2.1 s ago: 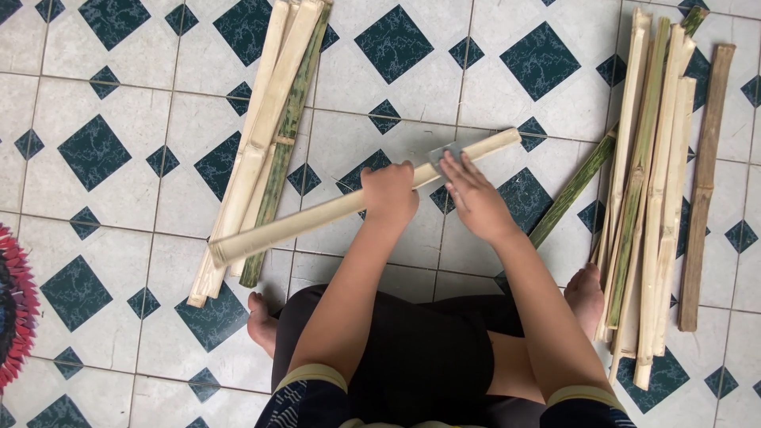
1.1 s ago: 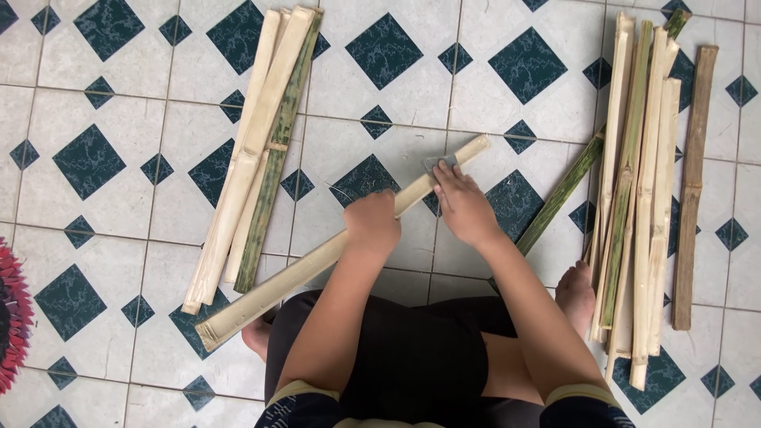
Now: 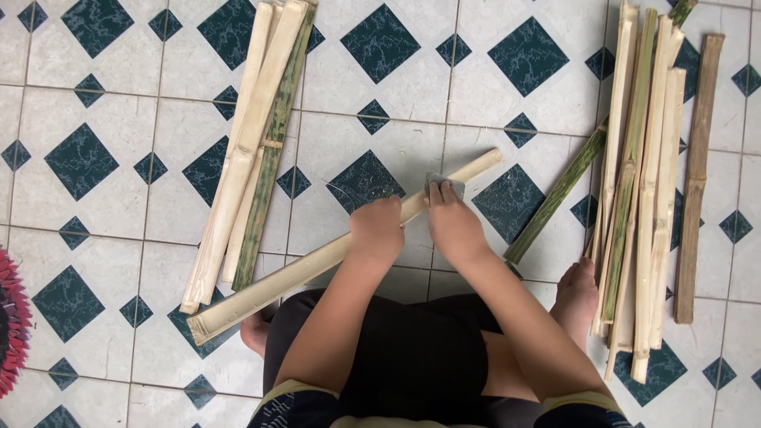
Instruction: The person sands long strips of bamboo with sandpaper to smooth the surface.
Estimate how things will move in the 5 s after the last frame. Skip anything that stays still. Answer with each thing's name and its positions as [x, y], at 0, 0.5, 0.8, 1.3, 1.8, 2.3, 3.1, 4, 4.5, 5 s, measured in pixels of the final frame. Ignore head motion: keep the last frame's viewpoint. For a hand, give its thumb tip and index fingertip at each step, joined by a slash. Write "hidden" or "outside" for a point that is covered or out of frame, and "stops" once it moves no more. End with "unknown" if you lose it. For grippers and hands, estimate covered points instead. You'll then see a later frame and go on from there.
pale split bamboo strip: [351, 241] [353, 242] [354, 239] [360, 237] [357, 241] [359, 240] [361, 238] [358, 239] [352, 233] [344, 221]
small gray sandpaper piece: [444, 188] [448, 186] [451, 183] [456, 181] [440, 193] [455, 180] [441, 183] [445, 189] [443, 183] [430, 181]
left hand: [395, 225]/[391, 210] [397, 226]/[392, 212] [399, 226]/[394, 211] [399, 226]/[395, 211] [400, 227]/[393, 213] [401, 225]/[393, 214] [400, 225]/[392, 212] [398, 225]/[393, 211] [388, 224]/[387, 206] [376, 219]/[377, 201]
right hand: [427, 199]/[435, 185] [432, 193]/[436, 179] [434, 194]/[439, 180] [442, 190]/[446, 179] [428, 206]/[431, 190] [442, 193]/[446, 179] [431, 195]/[431, 182] [434, 201]/[434, 189] [431, 200]/[428, 186] [430, 199]/[419, 186]

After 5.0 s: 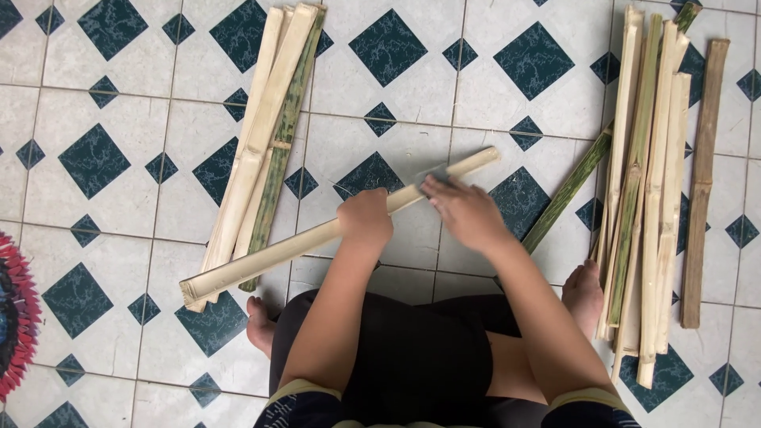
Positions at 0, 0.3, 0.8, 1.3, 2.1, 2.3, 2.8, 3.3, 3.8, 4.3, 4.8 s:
small gray sandpaper piece: [433, 181] [431, 179] [431, 178] [440, 171] [426, 178] [441, 165] [415, 178] [424, 172] [428, 168] [419, 173] [432, 166]
right hand: [432, 198]/[422, 186] [431, 199]/[421, 186] [430, 200]/[416, 186] [438, 189]/[427, 174] [424, 201]/[414, 181] [438, 190]/[434, 168] [420, 203]/[408, 182] [422, 197]/[412, 174] [430, 195]/[421, 172] [423, 198]/[412, 179] [431, 192]/[422, 170]

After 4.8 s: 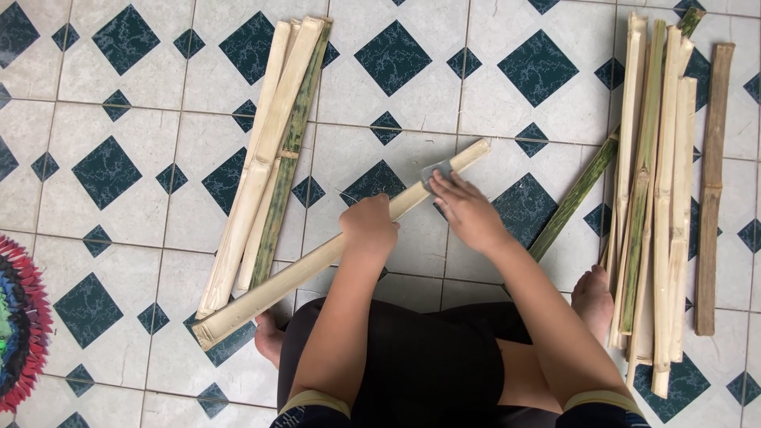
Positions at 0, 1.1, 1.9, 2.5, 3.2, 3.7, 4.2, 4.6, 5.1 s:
pale split bamboo strip: [350, 238] [351, 237] [357, 243] [358, 243] [359, 243] [361, 243] [362, 245] [359, 241] [376, 238]
small gray sandpaper piece: [438, 175] [418, 186] [429, 178] [426, 180] [422, 186] [434, 177] [422, 182] [442, 173] [431, 194]
left hand: [390, 225]/[381, 211] [391, 223]/[384, 209] [397, 225]/[388, 213] [398, 224]/[389, 214] [401, 224]/[389, 215] [402, 226]/[389, 215] [402, 227]/[389, 216] [400, 226]/[387, 214] [402, 230]/[397, 222]
right hand: [437, 201]/[427, 180] [427, 205]/[414, 185] [432, 203]/[417, 185] [433, 202]/[415, 186] [431, 207]/[415, 191] [437, 201]/[424, 185] [433, 206]/[416, 191] [450, 197]/[435, 180] [437, 215]/[422, 203]

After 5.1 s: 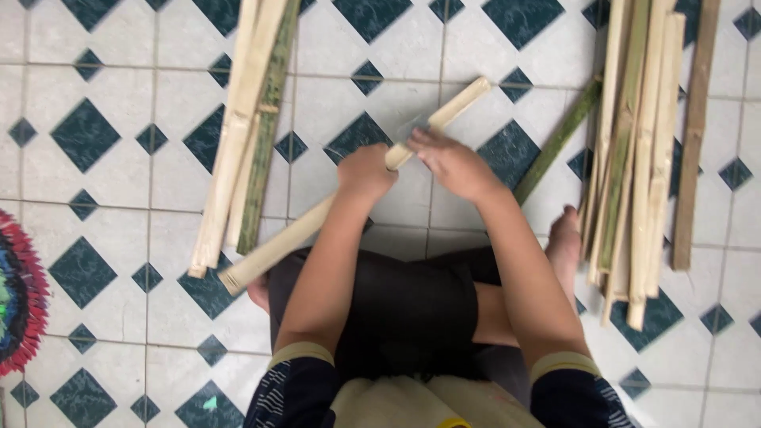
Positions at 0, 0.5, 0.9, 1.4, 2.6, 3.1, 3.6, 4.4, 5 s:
pale split bamboo strip: [360, 181] [364, 186] [350, 201] [351, 196] [343, 210] [347, 212] [344, 215] stops
small gray sandpaper piece: [414, 131] [431, 132] [422, 141] [410, 127] [396, 128] [408, 127] [401, 134] [402, 137] [418, 134]
left hand: [387, 172]/[382, 163] [385, 184]/[385, 171] [386, 189]/[382, 175] [381, 173]/[362, 176] [364, 204]/[363, 181] [367, 207]/[366, 183] [369, 205]/[367, 182] [371, 213]/[368, 190] [373, 212]/[368, 190]
right hand: [420, 154]/[405, 142] [435, 159]/[426, 134] [424, 163]/[417, 148] [424, 151]/[403, 132] [414, 152]/[389, 131] [433, 151]/[398, 130] [430, 160]/[387, 138] [423, 164]/[392, 137] [427, 157]/[408, 132]

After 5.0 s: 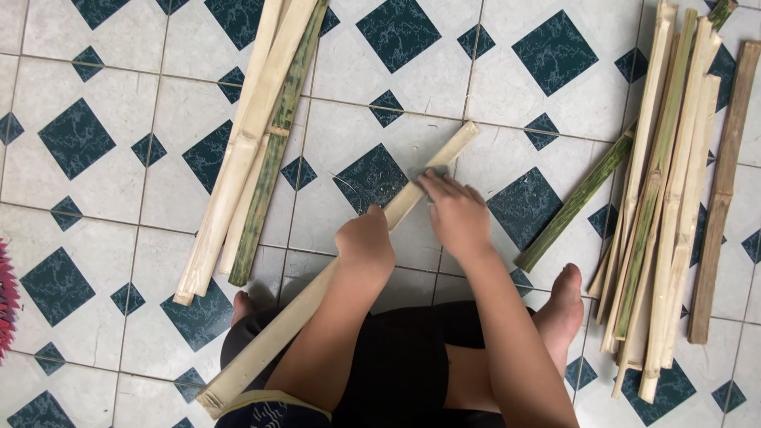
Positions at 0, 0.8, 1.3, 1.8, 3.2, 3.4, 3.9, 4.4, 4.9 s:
small gray sandpaper piece: [432, 180] [433, 178] [433, 174] [416, 181] [417, 181] [426, 173] [425, 176] [422, 183] [433, 174]
left hand: [374, 250]/[372, 226] [366, 245]/[365, 220] stops
right hand: [439, 203]/[421, 176] [439, 201]/[417, 174] [447, 201]/[423, 174] [434, 201]/[404, 176] [430, 200]/[403, 182] [435, 194]/[411, 175] [432, 193]/[410, 181] [431, 198]/[407, 186] [441, 194]/[416, 178]

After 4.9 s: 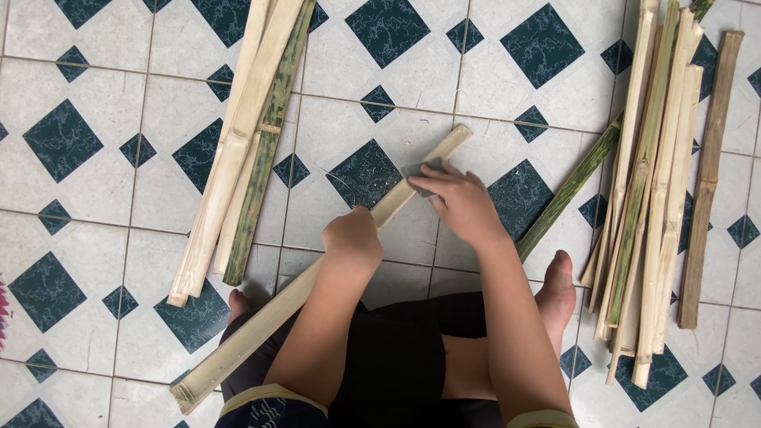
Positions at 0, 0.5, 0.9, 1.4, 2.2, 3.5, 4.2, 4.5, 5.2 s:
small gray sandpaper piece: [424, 176] [424, 178] [424, 175] [425, 179] [422, 181] [440, 170] [420, 179] [420, 178] [429, 167]
right hand: [434, 195]/[408, 180] [436, 194]/[407, 180] [435, 194]/[409, 178] [434, 196]/[410, 180] [428, 199]/[404, 182] [441, 184]/[428, 171] [429, 195]/[411, 181] [428, 194]/[410, 180] [434, 184]/[417, 168]

